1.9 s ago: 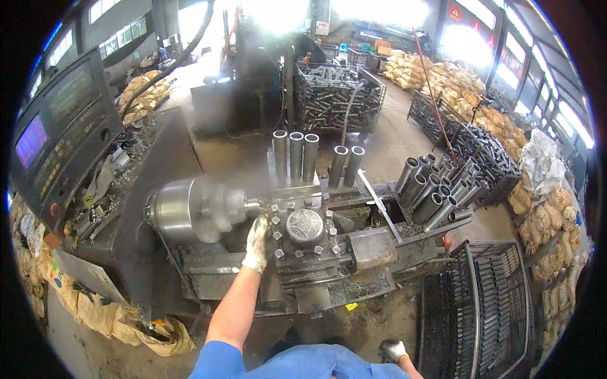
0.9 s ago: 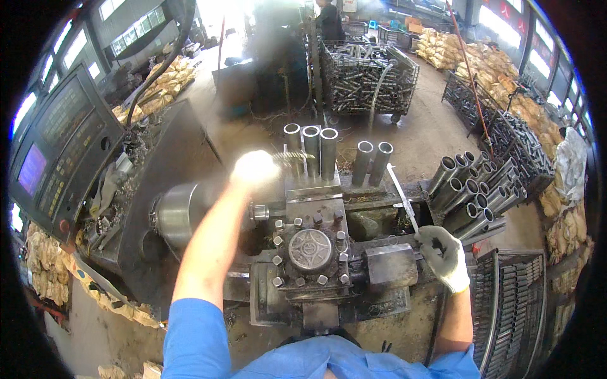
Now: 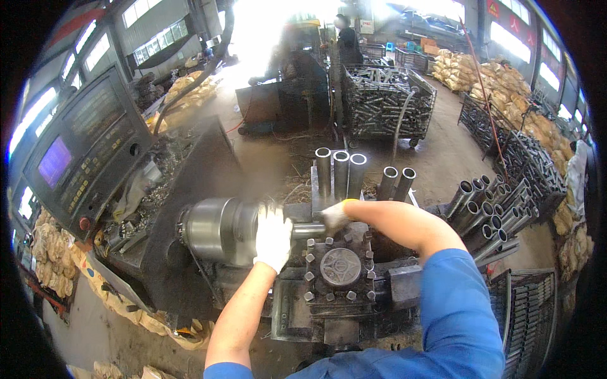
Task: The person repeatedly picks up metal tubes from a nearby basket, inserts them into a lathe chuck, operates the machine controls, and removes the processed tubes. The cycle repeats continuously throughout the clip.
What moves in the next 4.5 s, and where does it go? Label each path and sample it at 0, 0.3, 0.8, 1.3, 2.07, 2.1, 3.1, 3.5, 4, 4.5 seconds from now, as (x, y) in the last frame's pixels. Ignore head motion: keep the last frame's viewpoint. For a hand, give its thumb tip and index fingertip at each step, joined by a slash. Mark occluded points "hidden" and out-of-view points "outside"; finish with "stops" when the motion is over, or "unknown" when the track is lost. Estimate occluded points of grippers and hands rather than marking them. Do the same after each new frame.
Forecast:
steel tube: (308, 229) (337, 232) (346, 232) (346, 232) (346, 232) (346, 232) (461, 236) (397, 342) outside outside
steel tube: (356, 176) (356, 176) (362, 176) (322, 222) (287, 218) (285, 218) (299, 230) (299, 230) (299, 230) hidden
left hand: (289, 232)/(286, 221) (297, 235)/(292, 214) (272, 292)/(264, 269) (234, 333)/(231, 328) (175, 333)/(183, 336) (176, 332)/(183, 335) (106, 209)/(98, 194) (292, 356)/(282, 334) outside outside
right hand: (329, 240)/(335, 232) (376, 246)/(379, 231) (355, 194)/(366, 184) (353, 228)/(360, 216) (298, 235)/(293, 217) (295, 233)/(289, 215) (464, 234)/(467, 231) (388, 356)/(383, 337) outside outside

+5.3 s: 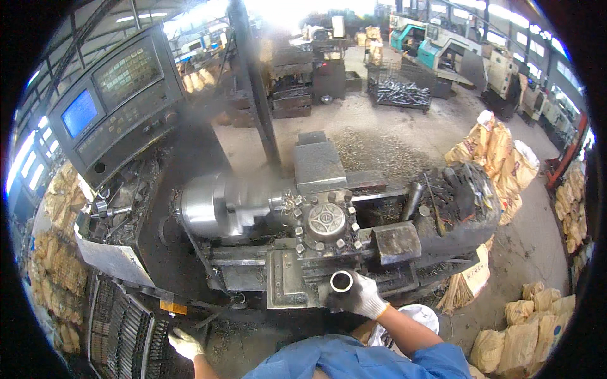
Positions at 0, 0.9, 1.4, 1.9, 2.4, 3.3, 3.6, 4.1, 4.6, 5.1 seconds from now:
steel tube: (340, 289) (340, 287) (340, 287) (340, 287) (340, 287) (340, 287) (307, 218) (306, 201) (281, 197) (281, 198)
steel tube: (277, 202) (277, 202) (277, 202) (289, 198) (322, 154) hidden hidden hidden hidden hidden
left hand: (175, 329)/(169, 332) (221, 330)/(217, 327) (243, 292)/(232, 277) (281, 215)/(278, 191) (277, 211)/(273, 193) (273, 209)/(269, 184) (252, 274)/(246, 259) (176, 331)/(184, 326) (179, 319)/(184, 313) (172, 253)/(156, 238)
right hand: (328, 299)/(339, 276) (291, 201)/(293, 203) (336, 168)/(333, 163) (306, 209)/(311, 211) (336, 178)/(338, 159) (344, 291)/(352, 261) (345, 230)/(334, 195) (331, 204)/(325, 197) (286, 198)/(276, 181) (437, 281)/(445, 273)

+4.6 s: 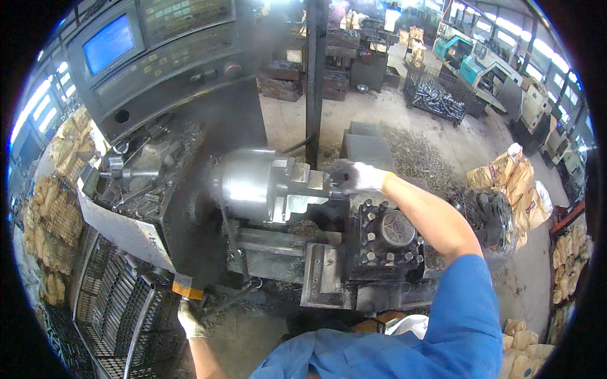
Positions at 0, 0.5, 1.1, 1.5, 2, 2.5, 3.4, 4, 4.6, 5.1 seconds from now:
left hand: (184, 297)/(190, 291) (205, 236)/(188, 217) (276, 217)/(269, 213) outside outside outside unknown
right hand: (341, 191)/(331, 170) (449, 298)/(456, 292) (335, 284)/(332, 277) (278, 323)/(276, 320) (250, 318)/(250, 317) (221, 345)/(222, 345) outside (145, 367)/(146, 364) (150, 343)/(152, 346) (146, 336)/(146, 336)

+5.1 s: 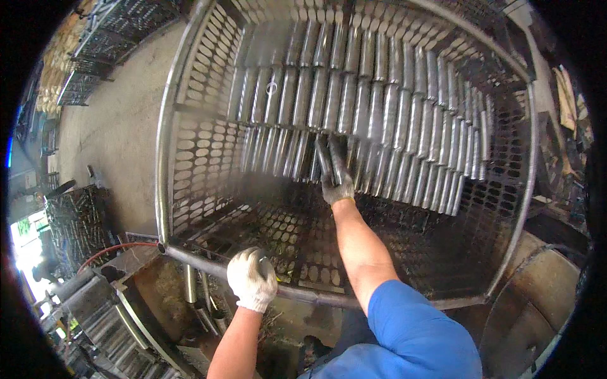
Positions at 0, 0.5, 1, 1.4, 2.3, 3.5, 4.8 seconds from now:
steel tube: (338, 158) (335, 311) outside outside outside outside outside
steel tube: (324, 161) (349, 330) outside outside outside stops
left hand: (264, 261)/(262, 251) (299, 315)/(281, 297) outside outside outside outside outside
right hand: (339, 169)/(336, 164) (384, 330)/(377, 318) outside outside outside outside outside

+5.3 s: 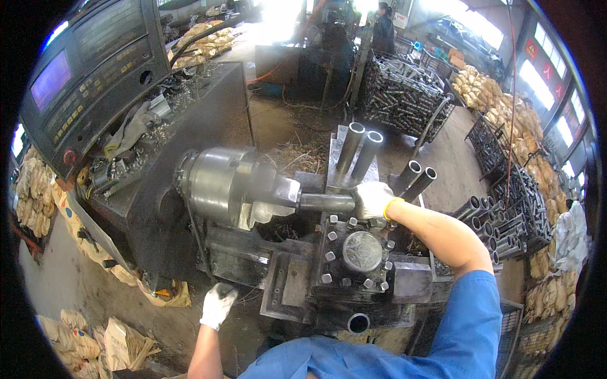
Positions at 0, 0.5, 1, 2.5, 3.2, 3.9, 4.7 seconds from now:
steel tube: hidden hidden (358, 214) (437, 357) outside hidden hidden
steel tube: (327, 203) (329, 205) (307, 194) (298, 242) hidden hidden hidden
left hand: (235, 293)/(229, 290) (160, 300)/(165, 300) (149, 294)/(157, 300) (141, 219)/(127, 191) outside outside outside
right hand: (358, 214)/(360, 203) (353, 218)/(347, 203) (303, 202)/(299, 190) (416, 365)/(438, 326) outside unknown

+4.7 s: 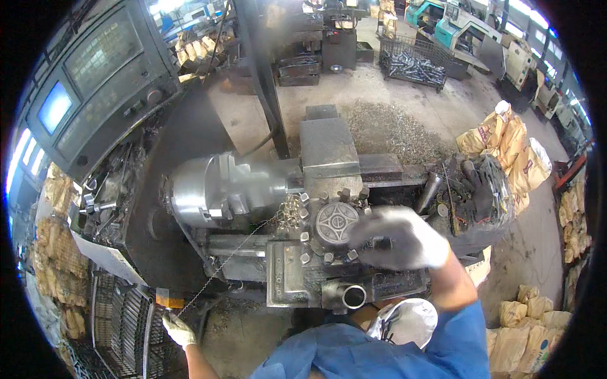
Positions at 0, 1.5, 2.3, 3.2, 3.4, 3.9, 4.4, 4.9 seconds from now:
steel tube: (294, 180) (294, 180) (289, 191) (406, 320) hidden hidden hidden hidden
steel tube: (343, 297) (343, 297) (343, 297) (343, 297) (343, 297) (302, 189) (306, 190) (285, 186)
left hand: (172, 314)/(165, 312) (214, 191)/(210, 154) (278, 206)/(274, 179) (269, 197)/(266, 168) (272, 197)/(268, 168) (236, 284)/(230, 276) (170, 320)/(180, 320) (175, 309)/(180, 301)
right hand: (365, 258)/(355, 241) (401, 142)/(400, 137) (294, 203)/(302, 194) (423, 313)/(429, 311) (373, 304)/(391, 269) (358, 198)/(349, 171) (332, 197)/(326, 189) (285, 187)/(274, 165)

